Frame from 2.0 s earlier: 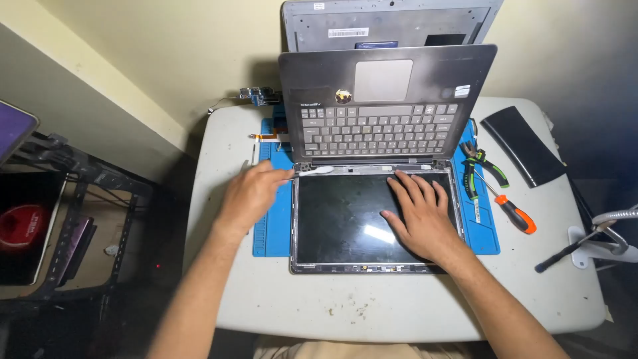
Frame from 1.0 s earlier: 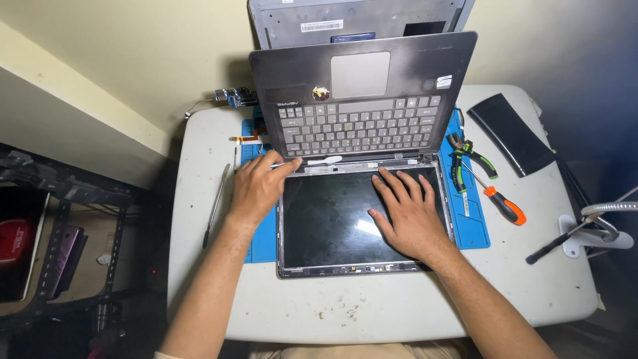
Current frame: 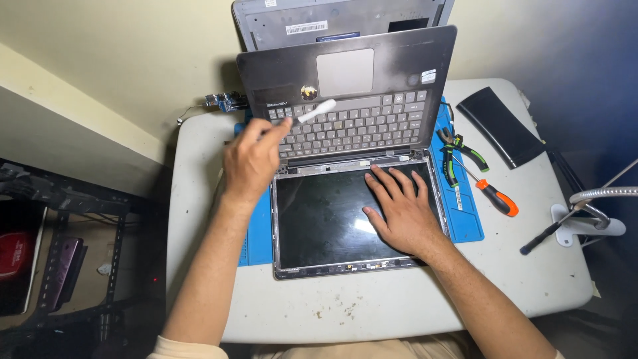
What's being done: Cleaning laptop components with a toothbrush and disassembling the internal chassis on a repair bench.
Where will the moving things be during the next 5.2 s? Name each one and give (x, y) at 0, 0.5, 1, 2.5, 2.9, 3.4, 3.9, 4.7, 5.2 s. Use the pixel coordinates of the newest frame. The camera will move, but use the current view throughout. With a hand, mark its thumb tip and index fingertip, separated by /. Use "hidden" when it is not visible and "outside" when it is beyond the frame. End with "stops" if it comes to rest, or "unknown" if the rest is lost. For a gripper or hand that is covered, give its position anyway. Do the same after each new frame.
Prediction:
black and white toothbrush: (293, 123) (363, 142) (385, 107) (378, 160) (345, 161) (387, 161) (274, 201) (273, 216) (300, 217)
small thin white strip: (459, 198) (459, 198) (459, 198) (459, 198) (459, 198) (459, 198) (457, 197) (455, 194) (323, 217)
left hand: (277, 134)/(289, 131) (348, 149)/(359, 144) (368, 120)/(380, 111) (367, 166)/(377, 166) (335, 166)/(339, 167) (372, 167)/(382, 167) (265, 211)/(268, 201) (264, 225)/(265, 217) (320, 228)/(315, 223)
right hand: (366, 209)/(366, 179) (366, 209)/(367, 179) (366, 210)/(366, 178) (365, 211)/(371, 200) (367, 210)/(370, 199) (368, 211)/(371, 198) (407, 195)/(410, 187) (458, 200)/(464, 192) (332, 222)/(334, 208)

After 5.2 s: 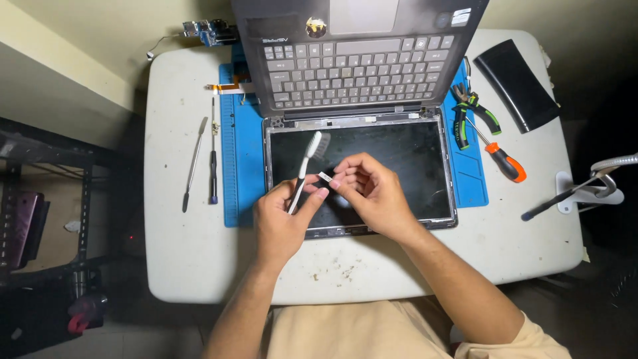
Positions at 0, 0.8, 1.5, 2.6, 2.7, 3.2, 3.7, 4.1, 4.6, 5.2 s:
black and white toothbrush: (301, 177) (296, 162) (320, 166) (339, 189) (343, 191) (358, 210) (357, 212) (357, 214) stops
small thin white strip: (326, 178) (328, 196) (347, 206) (348, 188) (348, 188) (349, 185) (349, 187) stops
left hand: (324, 190)/(318, 185) (323, 185)/(322, 178) (349, 202)/(331, 182) (339, 186)/(342, 183) (339, 188)/(345, 183) (336, 191)/(349, 187) (332, 188)/(350, 191) stops
right hand: (334, 184)/(337, 170) (365, 180)/(379, 181) (353, 198)/(335, 187) (353, 191)/(351, 183) (352, 193)/(351, 184) (350, 191)/(346, 186) (352, 192)/(347, 188) (352, 194)/(347, 190) stops

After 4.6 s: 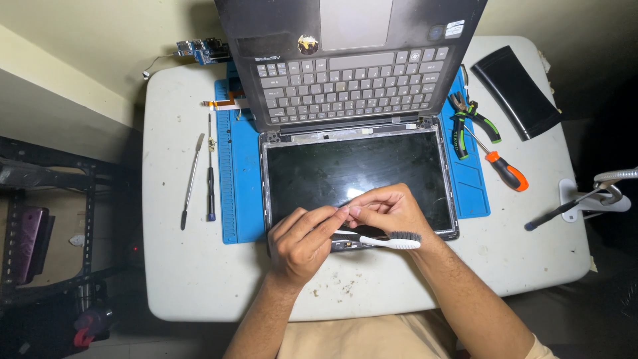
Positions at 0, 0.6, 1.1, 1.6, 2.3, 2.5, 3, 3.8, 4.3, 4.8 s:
left hand: (325, 208)/(350, 212) (327, 207)/(347, 213) (334, 213)/(349, 215) (329, 212)/(345, 212) (335, 216)/(346, 215) (339, 217)/(348, 217) (340, 213)/(346, 210) (341, 216)/(343, 212) (336, 215)/(345, 213) (324, 211)/(345, 212)

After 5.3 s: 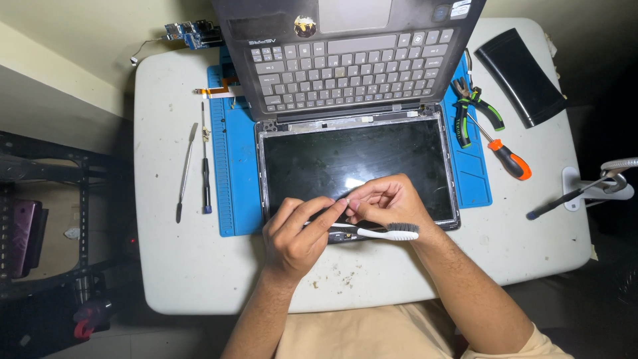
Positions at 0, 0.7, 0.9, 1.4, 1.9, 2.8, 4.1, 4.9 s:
left hand: (325, 203)/(347, 203) (327, 202)/(347, 203) (325, 203)/(345, 204) (330, 207)/(350, 206) (326, 206)/(347, 205) (330, 207)/(348, 207) (330, 205)/(348, 205) (339, 204)/(344, 204)

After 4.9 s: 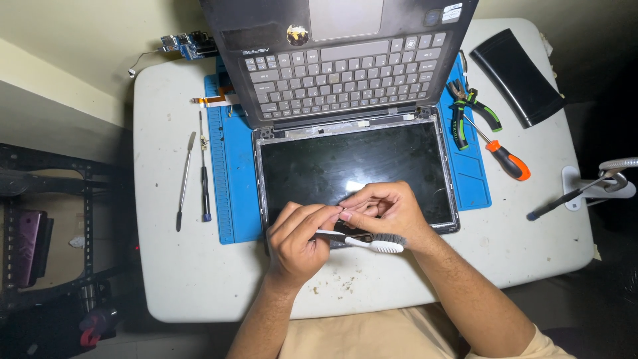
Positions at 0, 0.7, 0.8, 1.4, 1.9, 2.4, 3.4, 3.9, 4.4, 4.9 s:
black and white toothbrush: (344, 237) (298, 197) (283, 185) (309, 190) (351, 229) (351, 240) (366, 244) (362, 241) stops
small thin white strip: (341, 209) (340, 208) (342, 207) (341, 199) (347, 194) (344, 198) (346, 200) (343, 200) stops
left hand: (335, 210)/(340, 209) (330, 205)/(330, 203) (330, 201)/(329, 200) (335, 199)/(335, 193) (340, 196)/(347, 194) (329, 200)/(343, 197) (331, 207)/(349, 203) stops
right hand: (342, 217)/(343, 204) (347, 214)/(345, 214) (346, 213)/(343, 210) (343, 201)/(341, 200) (350, 197)/(346, 194) (346, 204)/(341, 197) (346, 206)/(346, 198) stops

